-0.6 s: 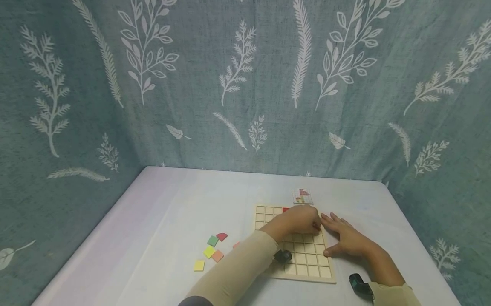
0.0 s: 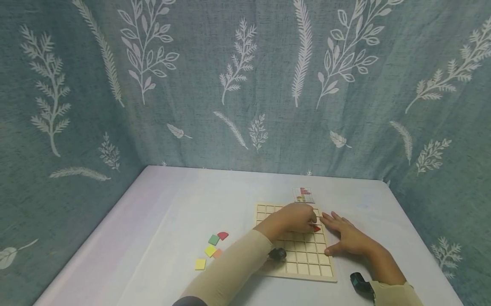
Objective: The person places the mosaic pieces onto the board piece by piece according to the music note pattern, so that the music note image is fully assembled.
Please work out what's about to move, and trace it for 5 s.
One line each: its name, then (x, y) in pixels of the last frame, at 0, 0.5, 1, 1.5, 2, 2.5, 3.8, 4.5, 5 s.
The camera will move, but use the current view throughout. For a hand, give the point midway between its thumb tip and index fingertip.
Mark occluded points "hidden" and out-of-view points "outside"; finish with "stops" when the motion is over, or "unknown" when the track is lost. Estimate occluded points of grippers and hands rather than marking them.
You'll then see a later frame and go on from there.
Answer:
red quarter-circle tile: (247, 243) (247, 243) (247, 244) (240, 234) (236, 232) stops
orange square tile: hidden hidden hidden hidden hidden (227, 233) (290, 232) stops
left hand: (307, 226) (267, 225) (239, 243) (234, 237) (219, 243) (225, 235) (285, 235) (277, 234) (249, 234)

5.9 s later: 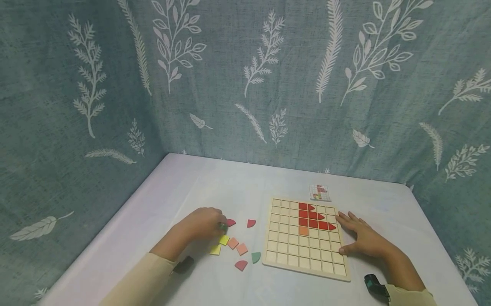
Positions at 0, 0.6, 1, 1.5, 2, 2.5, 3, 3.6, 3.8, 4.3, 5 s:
green square tile: (224, 227) (232, 221) (266, 222) (292, 229) (304, 240) stops
orange square tile: (232, 243) (232, 243) (232, 243) (232, 243) (232, 243) (232, 243) (232, 243) (232, 243) (232, 243) (236, 239) (279, 236)
left hand: (220, 229) (229, 223) (260, 224) (287, 232) (298, 241) (300, 243) (281, 239) (238, 230) (232, 240) (233, 239) (275, 237)

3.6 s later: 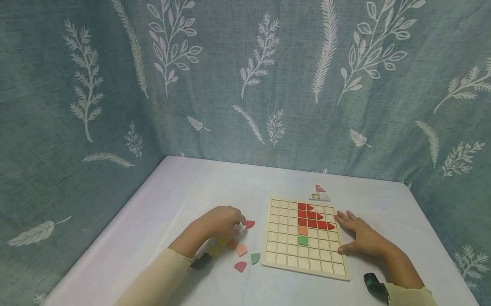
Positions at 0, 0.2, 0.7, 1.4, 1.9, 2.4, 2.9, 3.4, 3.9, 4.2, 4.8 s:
orange square tile: (232, 244) (232, 244) (235, 240) (278, 237) (296, 240) (304, 251) stops
left hand: (236, 231) (231, 241) (232, 240) (274, 238) (292, 244) (301, 254) (300, 252) (301, 254) (291, 248) (260, 230) (247, 224)

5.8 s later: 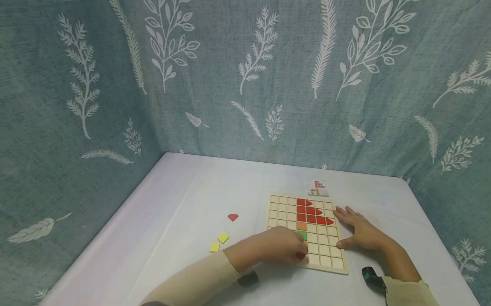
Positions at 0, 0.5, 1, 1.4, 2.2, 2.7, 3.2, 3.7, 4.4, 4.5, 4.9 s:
red quarter-circle tile: (233, 217) (233, 217) (233, 217) (233, 217) (234, 215) (253, 215) (278, 223) (290, 232) stops
left hand: (294, 258) (298, 260) (293, 256) (264, 239) (228, 217) (248, 216) (274, 226) (285, 234) (286, 236) (285, 235) (267, 226)

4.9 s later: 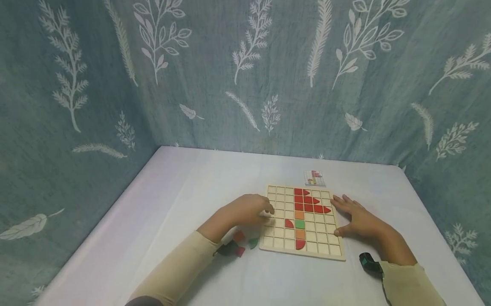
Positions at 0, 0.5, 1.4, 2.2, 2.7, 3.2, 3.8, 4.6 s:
yellow square tile: hidden hidden (238, 218) (290, 233) stops
yellow square tile: (211, 237) (211, 237) (211, 237) (211, 237) (211, 237) (211, 237) (219, 234) (228, 229)
left hand: (264, 217) (233, 231) (231, 220) (280, 232) (284, 233) (283, 232) (231, 233) (221, 228)

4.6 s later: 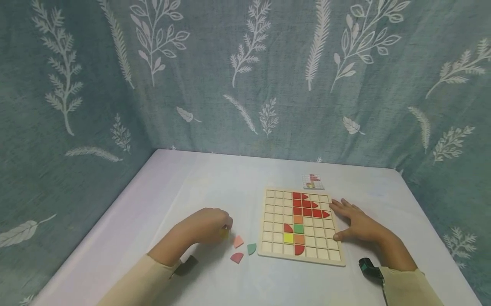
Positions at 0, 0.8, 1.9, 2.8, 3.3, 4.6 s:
yellow square tile: (226, 235) (289, 247) stops
red quarter-circle tile: (237, 258) hidden hidden (238, 256) (239, 252) (277, 222)
left hand: (219, 234) (279, 243) (275, 246) (235, 253) (231, 255) (270, 226)

